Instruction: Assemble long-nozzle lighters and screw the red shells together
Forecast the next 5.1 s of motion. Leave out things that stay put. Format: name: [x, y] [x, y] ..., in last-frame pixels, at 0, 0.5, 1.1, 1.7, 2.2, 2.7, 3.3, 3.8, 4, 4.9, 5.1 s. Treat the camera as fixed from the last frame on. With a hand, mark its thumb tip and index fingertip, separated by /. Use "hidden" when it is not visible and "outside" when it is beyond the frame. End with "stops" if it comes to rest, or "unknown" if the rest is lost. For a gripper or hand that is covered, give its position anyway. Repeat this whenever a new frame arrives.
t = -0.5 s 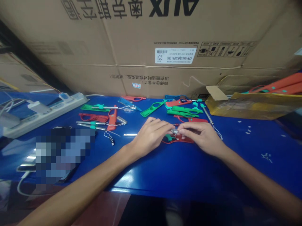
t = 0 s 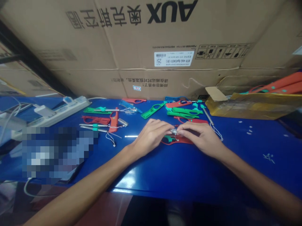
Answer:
red lighter body with long metal nozzle: [170, 139] [173, 140] [172, 140] [164, 139] [164, 139] [169, 141] [170, 140] [168, 140] [169, 140] [172, 141] [170, 142]
small clear gas tank with white valve: [178, 132] [183, 132] [189, 129] [183, 131] [181, 131] [185, 138] [181, 138] [180, 140] [180, 140] [185, 143] [182, 139]
left hand: [172, 133]/[174, 131] [175, 134]/[180, 130] [173, 134]/[173, 131] [110, 146]/[110, 126] unknown
right hand: [179, 131]/[177, 134] [180, 131]/[174, 120] [186, 135]/[190, 136] [182, 137]/[184, 137] [180, 137]/[182, 137] [181, 145]/[184, 140] [179, 144]/[181, 141] [177, 145]/[178, 142] [177, 145]/[177, 142] [183, 148]/[179, 148] [181, 143]/[179, 142]

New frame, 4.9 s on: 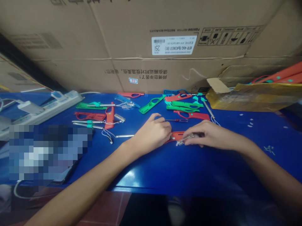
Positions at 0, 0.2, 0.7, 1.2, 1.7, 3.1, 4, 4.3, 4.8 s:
red lighter body with long metal nozzle: [173, 136] [170, 138] [168, 140] [171, 138] [170, 138] [165, 138] stops
small clear gas tank with white valve: [187, 138] [184, 134] [182, 135] [182, 135] [181, 130] stops
left hand: [172, 133]/[169, 134] [171, 132]/[170, 134] [170, 134]/[167, 135] [169, 134]/[165, 135] [168, 135]/[167, 134] [169, 130]/[169, 134] [169, 131]/[170, 134] [168, 129]/[169, 133] [168, 128]/[169, 133]
right hand: [185, 143]/[180, 143] [183, 138]/[180, 137] [180, 140]/[179, 138] [177, 141]/[177, 139] [176, 135]/[177, 132] [177, 132]/[177, 129] stops

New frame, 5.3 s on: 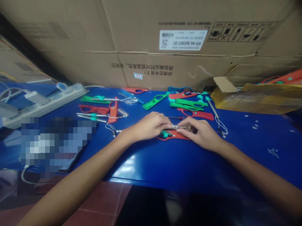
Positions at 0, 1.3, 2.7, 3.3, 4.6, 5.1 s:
small clear gas tank with white valve: [183, 127] [180, 131] [178, 132] [181, 130] [180, 130] [179, 132]
left hand: [173, 128]/[172, 132] [159, 141]/[160, 132] stops
right hand: [178, 131]/[178, 129] [179, 134]/[174, 132] [181, 134]/[176, 133] [179, 134]/[174, 132] [178, 134]/[173, 132] [178, 136]/[172, 134]

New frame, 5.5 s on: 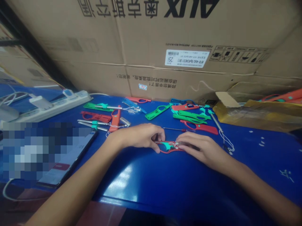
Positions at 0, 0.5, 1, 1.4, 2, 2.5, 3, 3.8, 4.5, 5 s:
red lighter body with long metal nozzle: [167, 146] [167, 147] [167, 147] [168, 147] [171, 141] [175, 136] [174, 137] [176, 142] stops
small clear gas tank with white valve: [182, 145] [181, 145] [181, 145] [182, 146] [184, 140] [191, 137] [192, 139] [193, 143] stops
left hand: [162, 153]/[162, 145] [162, 154]/[162, 145] [162, 153]/[163, 144] [162, 153]/[163, 144] [165, 148]/[165, 138] [165, 132]/[166, 132] [166, 134]/[168, 135] [167, 129]/[167, 126] [164, 122]/[164, 122] [163, 121]/[163, 121]
right hand: [181, 147]/[176, 145] [180, 146]/[175, 145] [181, 147]/[175, 145] [187, 147]/[177, 144] [188, 141]/[181, 140] [188, 142]/[180, 130] [183, 146]/[173, 136] [198, 127]/[192, 119] [198, 125]/[197, 124] [204, 128]/[202, 119]

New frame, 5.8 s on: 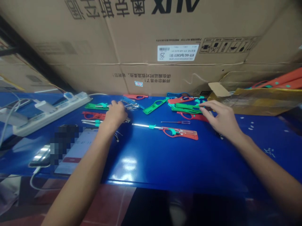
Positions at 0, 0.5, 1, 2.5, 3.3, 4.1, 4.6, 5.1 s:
red lighter shell cover: [120, 113] [125, 107] [135, 120] [175, 122] [180, 129] [180, 132] stops
left hand: [123, 112]/[124, 107] [132, 112]/[135, 103] [152, 110]/[149, 93] [193, 149]/[204, 114] [166, 121]/[164, 121] [166, 132]/[164, 130] stops
right hand: [202, 108]/[197, 107] [198, 110]/[194, 112] [196, 113]/[192, 113] [171, 139]/[168, 134] [182, 134]/[177, 127] [182, 138]/[177, 130] stops

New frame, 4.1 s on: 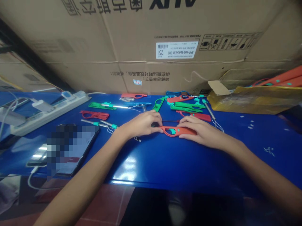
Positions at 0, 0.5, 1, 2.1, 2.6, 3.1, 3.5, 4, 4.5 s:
red lighter body with long metal nozzle: [171, 132] [171, 132] [171, 132] [170, 132] [171, 129] [172, 125] [175, 123] [179, 120] [177, 117]
red lighter shell cover: [179, 131] [179, 131] [180, 131] [178, 133] [179, 130] [180, 126] [182, 123] [191, 130] [185, 123]
left hand: [165, 132]/[163, 130] [164, 132]/[163, 129] [164, 131]/[164, 130] [163, 132]/[163, 130] [164, 130]/[163, 126] [170, 125]/[168, 122] [174, 122]/[172, 121] [179, 121]/[178, 117] [180, 117]/[178, 114]
right hand: [181, 137]/[176, 130] [180, 136]/[175, 129] [180, 137]/[175, 129] [184, 133]/[179, 132] [180, 135]/[175, 131] [180, 132]/[175, 121] [184, 127]/[180, 124] [186, 117]/[179, 128] [180, 129]/[180, 134]

